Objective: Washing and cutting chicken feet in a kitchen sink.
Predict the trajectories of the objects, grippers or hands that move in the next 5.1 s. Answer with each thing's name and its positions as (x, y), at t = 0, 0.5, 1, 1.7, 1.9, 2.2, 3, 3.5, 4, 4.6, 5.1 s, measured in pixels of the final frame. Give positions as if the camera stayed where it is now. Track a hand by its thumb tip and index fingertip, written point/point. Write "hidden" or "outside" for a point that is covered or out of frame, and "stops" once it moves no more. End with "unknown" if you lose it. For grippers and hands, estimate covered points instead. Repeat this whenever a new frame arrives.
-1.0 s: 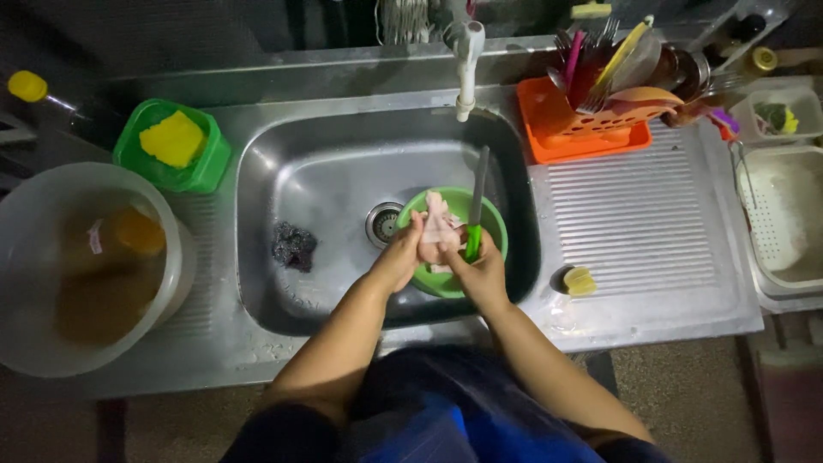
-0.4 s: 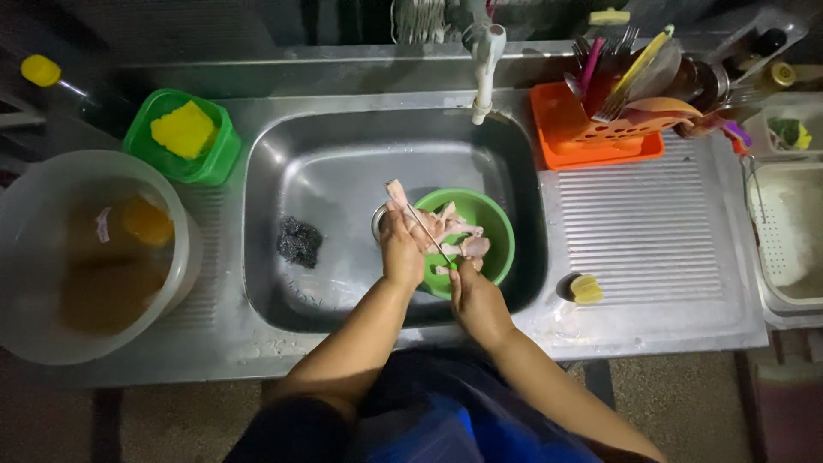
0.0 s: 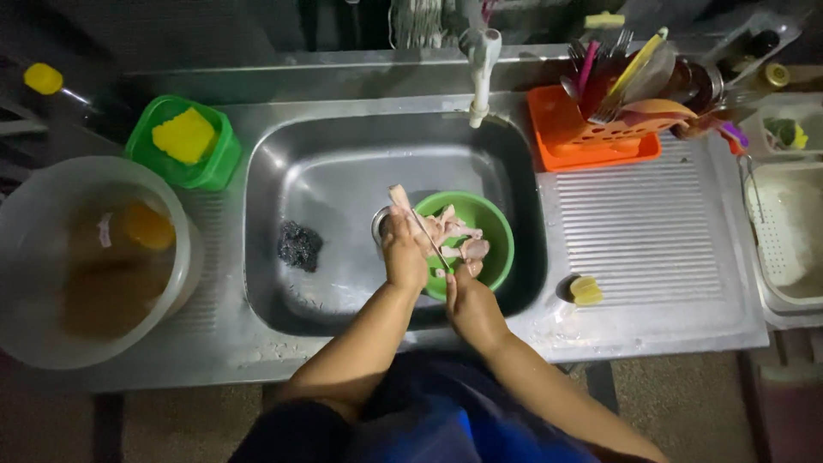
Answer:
green-handled knife: (440, 255) (439, 256) (443, 262) (517, 248) (515, 251) (516, 250) (467, 242) (451, 247) (437, 249) (475, 217) (442, 244)
raw chicken drumstick: (410, 216) (421, 222) (414, 213) (431, 223) (424, 230) (424, 230) (424, 230) (424, 230) (424, 230) hidden hidden
raw chicken drumstick: (473, 248) (473, 248) (473, 248) (473, 248) (478, 243) (475, 242) (449, 250) (431, 273) (427, 279) (423, 242) (387, 226)
left hand: (395, 213)/(419, 214) (407, 216)/(424, 214) (398, 208)/(414, 211) (451, 235)/(453, 216) (472, 256)/(472, 241) (472, 253)/(473, 232) (456, 258)/(452, 233) (434, 248)/(444, 247) (430, 254)/(446, 277) (426, 254)/(433, 218) (367, 222)/(390, 211)
right hand: (448, 276)/(453, 278) (443, 268)/(448, 272) (448, 277)/(455, 280) (522, 265)/(523, 280) (522, 269)/(526, 284) (523, 269)/(530, 283) (456, 270)/(465, 247) (450, 261)/(451, 250) (443, 290)/(435, 255) (446, 250)/(450, 228) (446, 262)/(447, 261)

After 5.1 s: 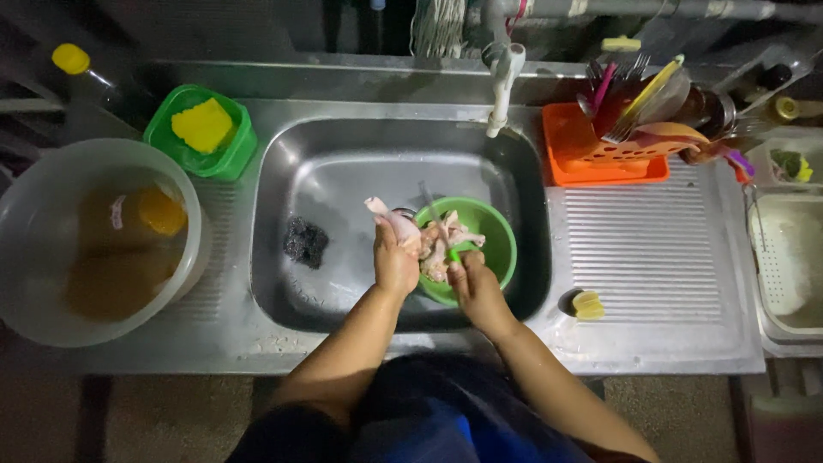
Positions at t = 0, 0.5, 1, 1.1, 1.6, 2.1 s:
green-handled knife: (450, 248) (440, 241) (436, 256) (442, 257) (433, 259) (431, 254)
raw chicken drumstick: (399, 226) (421, 227) (408, 220) stops
left hand: (376, 221)/(399, 212) (401, 219)/(422, 216) (402, 216)/(417, 211) (414, 217)/(419, 214) (415, 219)/(416, 213) (413, 221)/(406, 214)
right hand: (453, 266)/(454, 265) (446, 266)/(451, 269) (443, 275)/(443, 274) (444, 276)/(444, 273) (437, 274)/(443, 277) (436, 271)/(443, 273)

